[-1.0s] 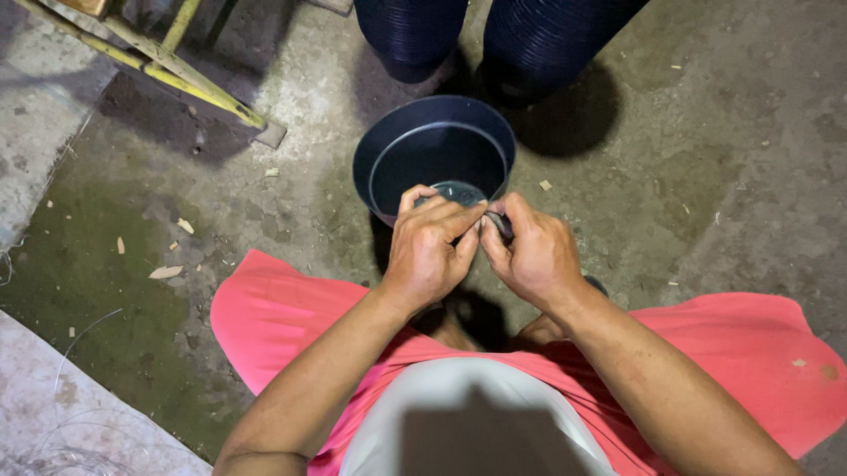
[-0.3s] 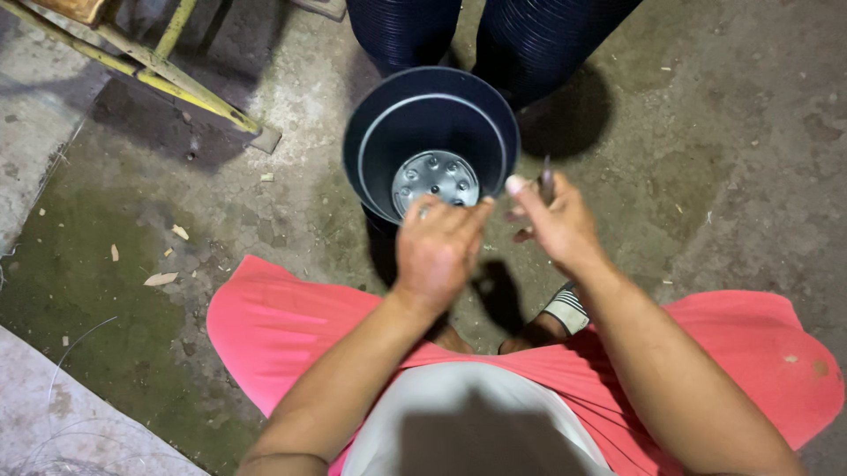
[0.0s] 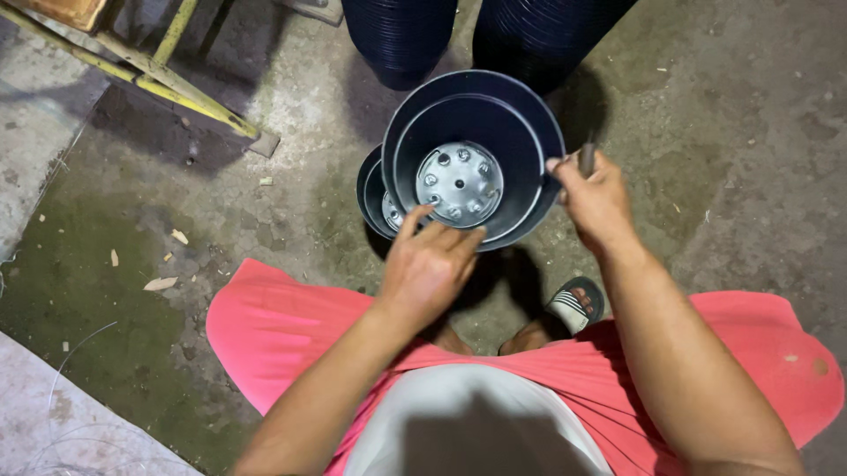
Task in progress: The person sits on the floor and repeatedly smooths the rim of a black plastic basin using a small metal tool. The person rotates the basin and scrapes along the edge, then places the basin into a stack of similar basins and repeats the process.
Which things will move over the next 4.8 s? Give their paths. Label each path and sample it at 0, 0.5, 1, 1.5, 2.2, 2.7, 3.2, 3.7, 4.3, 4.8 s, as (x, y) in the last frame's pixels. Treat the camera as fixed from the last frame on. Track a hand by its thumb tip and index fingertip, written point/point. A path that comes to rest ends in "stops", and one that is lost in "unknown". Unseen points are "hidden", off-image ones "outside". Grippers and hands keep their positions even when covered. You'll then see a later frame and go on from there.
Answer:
black plastic basin: (471, 160) (454, 161) (456, 162) (442, 164) (432, 185) (431, 184) (426, 180) (426, 179) (464, 196) outside
small metal scraping knife: (586, 161) (550, 176) (555, 168) (539, 173) (481, 223) (481, 224) (484, 229) (488, 222) (534, 208) hidden
left hand: (471, 251)/(481, 229) (473, 245)/(476, 230) (452, 255)/(459, 238) (454, 227)/(457, 214) (450, 212)/(450, 200) (452, 217)/(454, 202) (463, 233)/(470, 209) (460, 228)/(466, 209) (450, 220)/(454, 202) (637, 34)/outside
right hand: (542, 155)/(556, 166) (512, 175)/(515, 164) (519, 167)/(523, 163) (527, 155)/(524, 169) (468, 223)/(467, 207) (468, 226)/(468, 210) (471, 231)/(482, 218) (474, 226)/(478, 219) (540, 216)/(530, 216) (584, 205)/(589, 194)

